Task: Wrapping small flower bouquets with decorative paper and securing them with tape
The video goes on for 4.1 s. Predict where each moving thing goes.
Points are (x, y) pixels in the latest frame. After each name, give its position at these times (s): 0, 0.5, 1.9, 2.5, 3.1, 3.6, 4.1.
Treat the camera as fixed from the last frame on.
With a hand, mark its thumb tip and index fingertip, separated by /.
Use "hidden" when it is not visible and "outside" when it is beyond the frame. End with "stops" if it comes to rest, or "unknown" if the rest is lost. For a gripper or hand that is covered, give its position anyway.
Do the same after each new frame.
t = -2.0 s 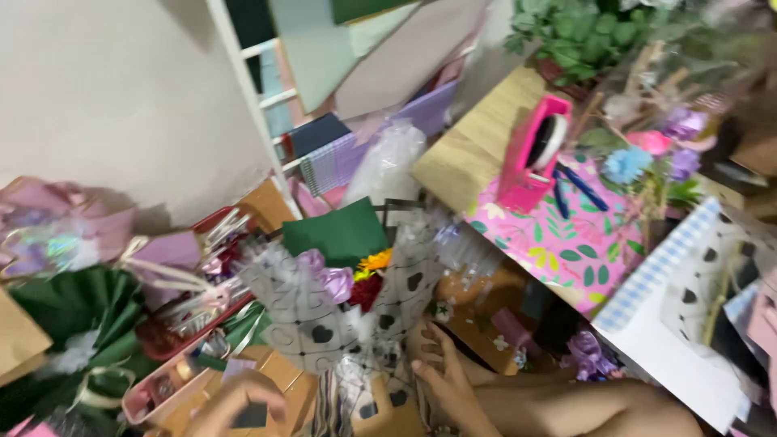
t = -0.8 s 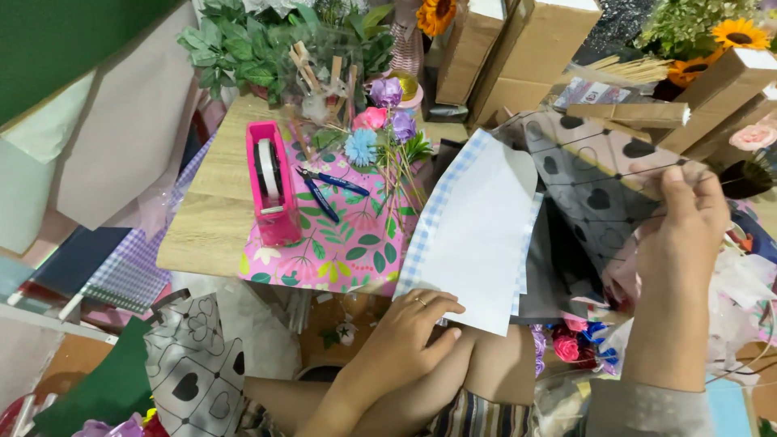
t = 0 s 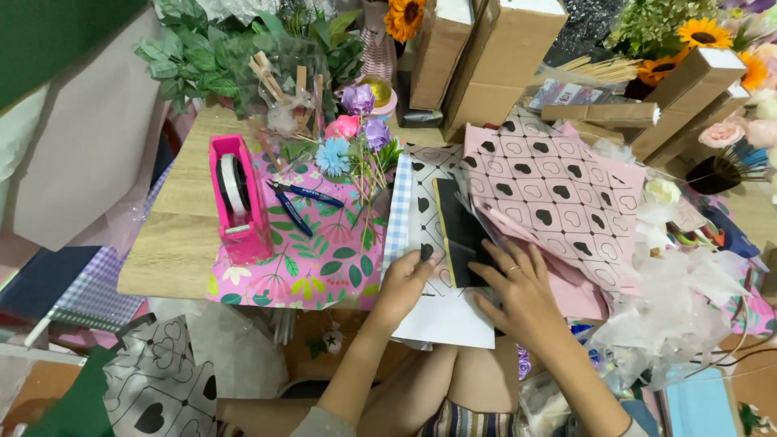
translucent heart-print sheet: (552, 194) (572, 170) (621, 152) (580, 156) (580, 124) (572, 179) (572, 179)
large pale pink sheet: (559, 261) (525, 170) (530, 127) (501, 150) (524, 125) (528, 256) (519, 261)
blue gingham sheet with white back: (488, 231) (525, 229) (527, 221) (533, 209) (567, 205) (462, 239) (452, 236)
left hand: (434, 262)/(444, 261) (433, 273)/(413, 220) (477, 236)/(478, 214) (514, 241)/(530, 243) (491, 239)/(505, 235) (460, 226)/(436, 210) (469, 254)/(431, 206)
right hand: (475, 298)/(471, 268) (545, 252)/(541, 226) (568, 230)/(578, 222) (539, 251)/(544, 233) (596, 229)/(610, 245) (494, 322)/(487, 284) (544, 281)/(539, 274)

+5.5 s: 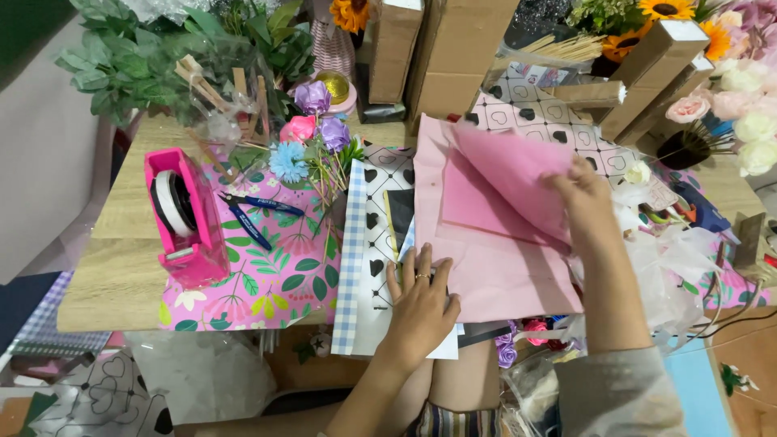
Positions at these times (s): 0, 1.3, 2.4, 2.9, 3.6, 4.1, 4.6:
pink sheet with translucent border: (510, 180) (389, 240) outside (250, 434) (261, 434) (270, 391) (252, 390)
wide pink sheet with translucent border: (492, 204) (439, 229) (423, 220) stops
left hand: (454, 295)/(450, 264) (371, 277)/(372, 243) outside outside outside outside outside
right hand: (542, 177)/(538, 176) (381, 312)/(375, 266) outside outside/(295, 433) outside outside/(282, 423) outside/(269, 434)

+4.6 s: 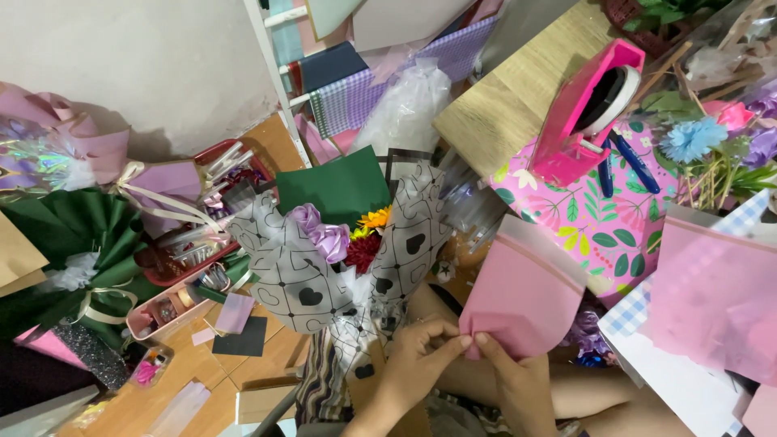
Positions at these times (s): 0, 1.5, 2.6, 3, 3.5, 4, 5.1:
flower bouquet in heart-print wrap: (346, 263) (346, 263) (364, 234) (362, 234) (368, 233) (364, 231) (370, 237)
pink sheet with translucent border: (522, 291) (489, 297) (400, 308) (407, 303) (414, 302) (403, 295) (408, 301)
left hand: (471, 338)/(476, 348) (421, 332)/(428, 332) (336, 301)/(340, 295) (345, 293)/(341, 284) (358, 313)/(354, 293) (347, 305)/(349, 300) (350, 308)/(358, 295)
right hand: (480, 336)/(486, 325) (452, 336)/(448, 322) (370, 325)/(385, 303) (367, 317)/(396, 295) (370, 315)/(386, 294) (371, 303)/(380, 295) (366, 304)/(370, 292)

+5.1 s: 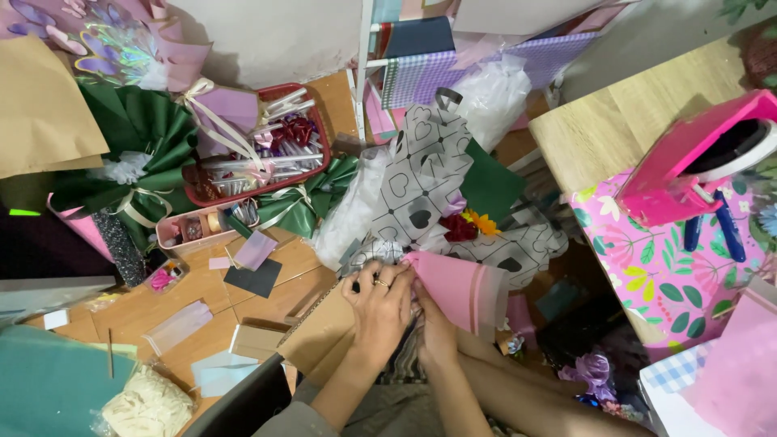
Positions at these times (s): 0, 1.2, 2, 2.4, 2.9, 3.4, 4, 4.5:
pink sheet with translucent border: (459, 291) (452, 277) (453, 266) (454, 268) (457, 267) (455, 264) (448, 266) (449, 265)
left hand: (402, 281)/(413, 271) (406, 283)/(408, 284) (405, 278)/(410, 283) (410, 280)/(413, 277) (422, 287)/(414, 276) (413, 276)/(413, 272) stops
right hand: (415, 282)/(418, 271) (478, 286)/(467, 286) (487, 272)/(482, 267) (501, 245)/(487, 254) (504, 267)/(496, 267) (503, 271)/(498, 272) (712, 181)/(695, 198) (734, 218)/(722, 214)

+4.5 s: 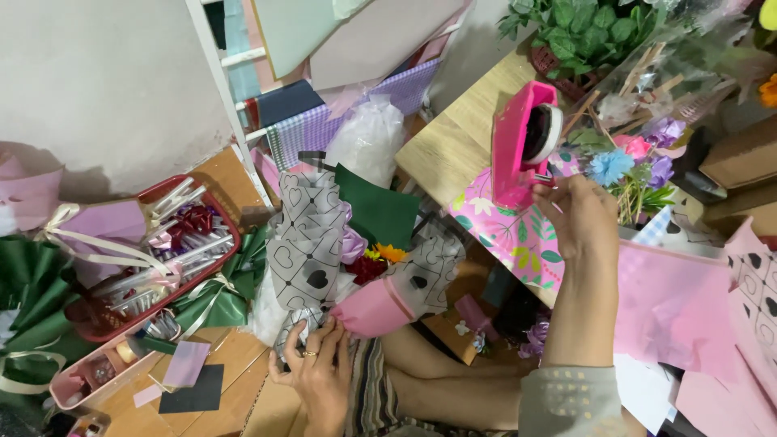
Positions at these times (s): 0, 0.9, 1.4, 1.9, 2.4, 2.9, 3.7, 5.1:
pink tape dispenser: (526, 144) (533, 146) (532, 147) (532, 147) (532, 147) (532, 147) (531, 148) (508, 170)
strip of clear tape: hidden hidden hidden (504, 242) (509, 254) (521, 220) (546, 195) (348, 369)
left hand: (342, 333)/(342, 330) (342, 334)/(340, 331) (343, 334)/(341, 331) (343, 334)/(340, 332) (343, 335)/(339, 332) (343, 336)/(341, 333) (346, 335)/(341, 333) (344, 348)/(327, 352)
right hand: (566, 188)/(557, 188) (536, 229)/(553, 239) (535, 243)/(543, 259) (517, 253)/(520, 261) (515, 250)/(526, 233) (527, 214)/(527, 215) (546, 205)/(552, 218) (348, 372)/(360, 393)

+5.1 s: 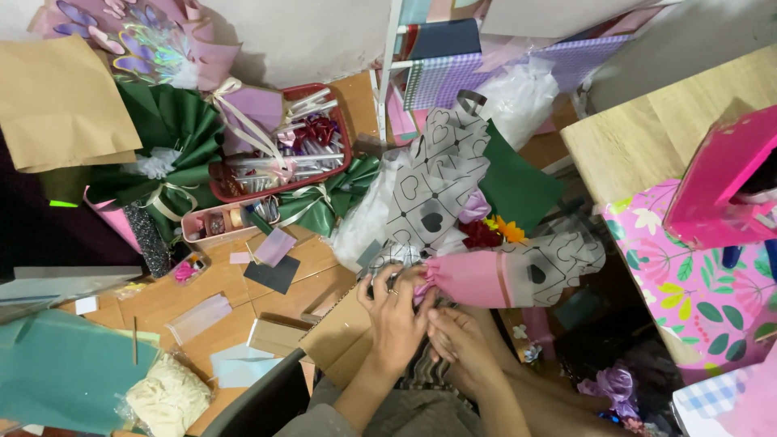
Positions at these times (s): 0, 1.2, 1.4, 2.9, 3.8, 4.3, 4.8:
strip of clear tape: (430, 310) (442, 312) (428, 286) (427, 273) hidden hidden hidden
left hand: (435, 289)/(420, 285) (433, 288)/(427, 267) (433, 293)/(427, 274) (427, 290)/(428, 270) (427, 284)/(427, 266) (433, 286)/(430, 273) (434, 289)/(432, 271)
right hand: (429, 312)/(433, 336) (458, 326)/(456, 330) (446, 306)/(444, 310) (429, 293)/(430, 269) (434, 312)/(431, 304) (442, 313)/(437, 300) (447, 310)/(439, 297)

